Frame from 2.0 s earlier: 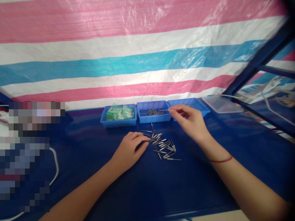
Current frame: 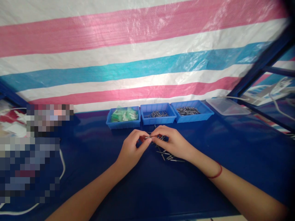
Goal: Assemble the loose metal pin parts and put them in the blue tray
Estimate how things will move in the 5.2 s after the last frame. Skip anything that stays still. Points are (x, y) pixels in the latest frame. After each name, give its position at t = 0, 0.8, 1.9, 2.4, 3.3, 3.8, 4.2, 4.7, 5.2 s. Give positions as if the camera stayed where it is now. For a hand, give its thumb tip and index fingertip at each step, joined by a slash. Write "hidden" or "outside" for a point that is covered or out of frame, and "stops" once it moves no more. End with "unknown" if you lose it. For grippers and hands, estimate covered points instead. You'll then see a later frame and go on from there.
thin metal pin: hidden (150, 140) (151, 137) (150, 137) (151, 139) (150, 139) (150, 140) (150, 136) (172, 113)
left hand: (149, 140)/(149, 138) (146, 141)/(149, 139) (151, 142)/(151, 141) (150, 139)/(149, 139) (150, 141)/(150, 141) (150, 141)/(148, 138) (149, 139)/(147, 138) (148, 138)/(148, 136) (158, 153)/(161, 145)
right hand: (153, 140)/(151, 141) (179, 110)/(176, 112) (153, 137)/(153, 140) (153, 140)/(152, 142) (159, 128)/(158, 128) (152, 138)/(153, 143) (149, 147)/(149, 149) (151, 141)/(153, 140) (176, 113)/(176, 117)

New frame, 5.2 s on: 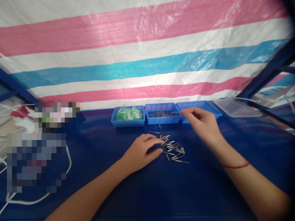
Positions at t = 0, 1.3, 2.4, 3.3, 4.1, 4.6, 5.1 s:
thin metal pin: hidden hidden hidden (148, 147) (155, 138) (154, 136) (170, 117)
left hand: (162, 152)/(166, 144) (156, 144)/(161, 140) (157, 141)/(158, 140) (151, 151)/(148, 144) (153, 138)/(152, 135) (152, 137)/(152, 137) (157, 145)/(158, 142)
right hand: (183, 113)/(181, 117) (163, 137)/(161, 138) (158, 136)/(156, 138) (190, 107)/(184, 109) (155, 146)/(156, 149) (159, 138)/(157, 139) (175, 117)/(174, 120)

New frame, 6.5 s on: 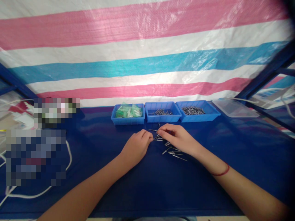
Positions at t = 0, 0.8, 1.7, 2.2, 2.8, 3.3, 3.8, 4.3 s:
thin metal pin: (154, 139) (155, 136) (162, 125) hidden hidden hidden hidden hidden
left hand: (152, 140)/(152, 141) (153, 135)/(153, 134) (158, 142)/(158, 138) (166, 160)/(169, 154) (167, 161)/(165, 155) (153, 137)/(156, 132) (155, 137)/(153, 136) (155, 137)/(154, 137)
right hand: (159, 132)/(158, 135) (156, 140)/(155, 143) (167, 123)/(166, 127) (191, 108)/(188, 106) (169, 120)/(167, 119) (160, 133)/(157, 133) stops

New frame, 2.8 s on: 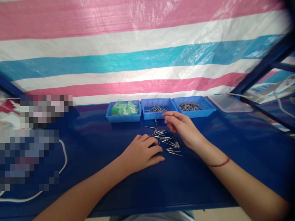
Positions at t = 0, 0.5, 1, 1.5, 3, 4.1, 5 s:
thin metal pin: hidden hidden hidden hidden (151, 136) (152, 139) (149, 129)
left hand: (163, 158)/(161, 153) (149, 135)/(151, 129) (151, 135)/(149, 133) (151, 134)/(150, 134) (148, 136)/(146, 137) (149, 140)/(149, 138) (145, 130)/(146, 126)
right hand: (165, 117)/(163, 117) (156, 131)/(153, 131) (153, 130)/(153, 132) (154, 132)/(153, 133) (158, 136)/(153, 134) (156, 138)/(154, 139) (151, 134)/(153, 132)

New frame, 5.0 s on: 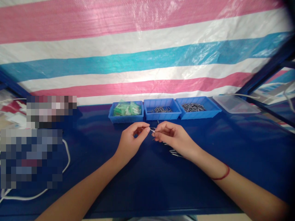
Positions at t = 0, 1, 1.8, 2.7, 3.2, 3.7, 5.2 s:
thin metal pin: hidden hidden hidden (154, 133) (154, 130) (158, 126) hidden
left hand: (148, 130)/(149, 127) (152, 134)/(154, 133) (156, 137)/(158, 127) (153, 134)/(153, 129) (152, 132)/(154, 131) (154, 138)/(155, 132) (152, 132)/(151, 128)
right hand: (154, 135)/(156, 133) (157, 132)/(159, 133) (186, 109)/(181, 106) (156, 137)/(154, 140) (156, 135)/(154, 135) (165, 124)/(166, 129) (155, 136)/(154, 137)

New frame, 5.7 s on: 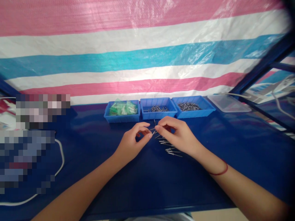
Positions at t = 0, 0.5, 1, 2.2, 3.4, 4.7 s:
thin metal pin: (177, 155) (178, 155) (164, 148) (152, 131) (150, 131) hidden
left hand: (151, 135)/(151, 127) (166, 162)/(174, 155) (162, 152)/(161, 151) (151, 135)/(152, 135) (148, 134)/(149, 133) (154, 144)/(157, 138)
right hand: (158, 127)/(160, 132) (190, 102)/(191, 100) (172, 114)/(170, 112) (154, 131)/(152, 133) (153, 135)/(153, 132) (187, 104)/(181, 104)

